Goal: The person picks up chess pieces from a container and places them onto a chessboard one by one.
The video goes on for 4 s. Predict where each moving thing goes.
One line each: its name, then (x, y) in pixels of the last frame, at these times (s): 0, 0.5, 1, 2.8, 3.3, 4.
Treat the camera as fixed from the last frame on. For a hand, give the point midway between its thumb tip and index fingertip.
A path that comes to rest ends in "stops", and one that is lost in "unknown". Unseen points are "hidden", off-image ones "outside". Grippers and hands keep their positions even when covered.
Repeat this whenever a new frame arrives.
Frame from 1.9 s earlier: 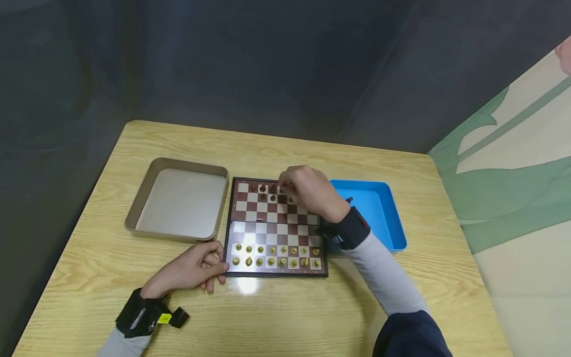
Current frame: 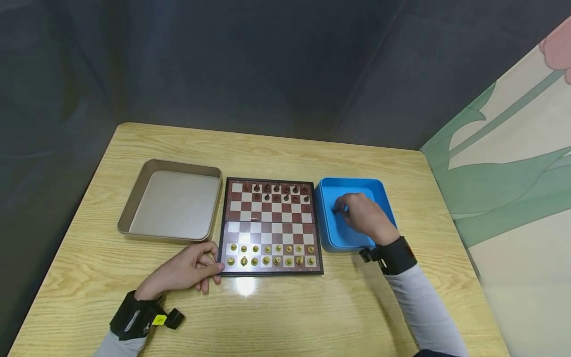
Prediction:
dark chess pawn: (335, 210) (336, 211) (337, 211) (290, 192) (270, 192) (254, 191)
right hand: (344, 211) (343, 212) (344, 210) (298, 190) (276, 192) (261, 190)

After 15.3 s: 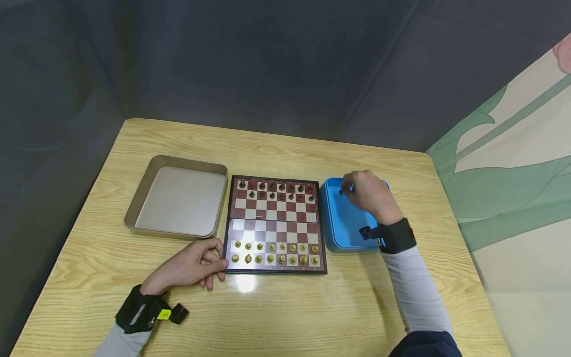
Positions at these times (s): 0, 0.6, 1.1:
dark chess pawn: (342, 192) (313, 176) (281, 174)
right hand: (349, 189) (321, 175) (286, 173)

